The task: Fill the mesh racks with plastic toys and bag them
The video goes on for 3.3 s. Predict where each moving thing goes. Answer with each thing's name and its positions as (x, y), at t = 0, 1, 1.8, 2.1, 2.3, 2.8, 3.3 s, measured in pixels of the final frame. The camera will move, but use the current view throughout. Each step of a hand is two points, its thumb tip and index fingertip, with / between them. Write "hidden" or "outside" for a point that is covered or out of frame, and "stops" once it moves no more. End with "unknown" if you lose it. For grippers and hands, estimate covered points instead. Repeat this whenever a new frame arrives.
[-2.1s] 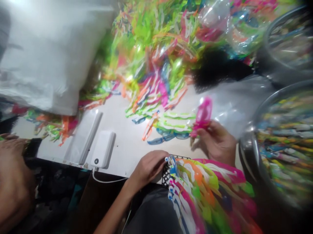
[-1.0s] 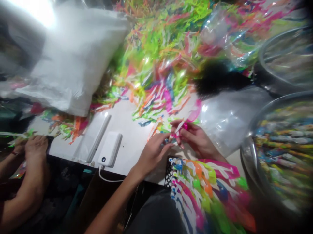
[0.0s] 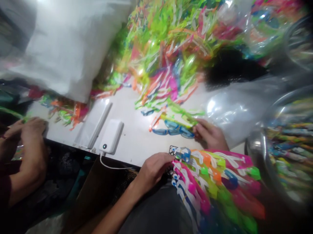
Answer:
green plastic toy: (181, 114) (142, 144) (173, 157) (176, 157) (180, 156) (186, 167) (190, 167)
left hand: (170, 168)/(177, 162) (156, 150)/(159, 143) (165, 162)/(171, 146) (166, 161)/(173, 149) (167, 158)/(170, 154) (167, 161)/(173, 157) (172, 161)/(179, 158)
right hand: (196, 124)/(190, 121) (192, 130)/(187, 125) stops

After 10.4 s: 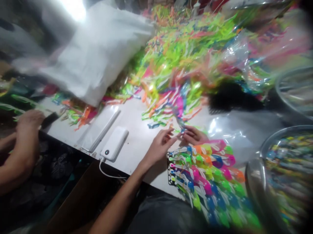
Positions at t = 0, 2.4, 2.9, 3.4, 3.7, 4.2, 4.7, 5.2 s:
black mesh rack of toys: (201, 175) (202, 180) (177, 162) (183, 159) (195, 161) stops
clear plastic bag: (230, 130) (230, 130) (230, 130) (234, 124) (227, 123) (245, 122) (238, 118) (228, 112)
left hand: (177, 140)/(176, 134) (179, 198)/(183, 190) (164, 173)/(161, 158) (155, 163)/(158, 155) (150, 128)/(150, 123) (219, 130)/(230, 129) (242, 89)/(255, 98) (270, 31)/(226, 52)

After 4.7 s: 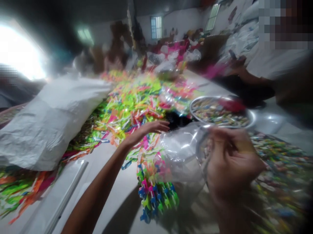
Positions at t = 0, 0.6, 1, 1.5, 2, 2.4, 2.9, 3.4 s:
black mesh rack of toys: (156, 187) (156, 187) (156, 187) (156, 187) (156, 187) (156, 187) (155, 185) (170, 218)
clear plastic bag: (172, 141) (160, 143) (147, 143) (160, 152) (144, 159) (149, 153) (129, 171) (149, 175)
left hand: (162, 127)/(173, 128) (142, 119)/(134, 124) (104, 112)/(101, 123) (161, 153)/(157, 153) (121, 142)/(116, 145) (144, 163)/(131, 136) (122, 190)/(129, 200) (139, 204)/(145, 210)

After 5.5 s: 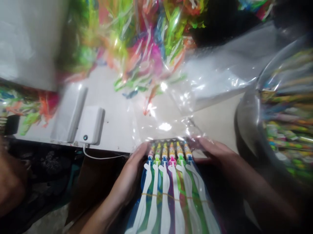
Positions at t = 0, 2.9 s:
black mesh rack of toys: (169, 189) (167, 173)
left hand: (147, 143)/(153, 142) (141, 149)/(143, 149)
right hand: (200, 135)/(188, 137) (201, 147)/(196, 137)

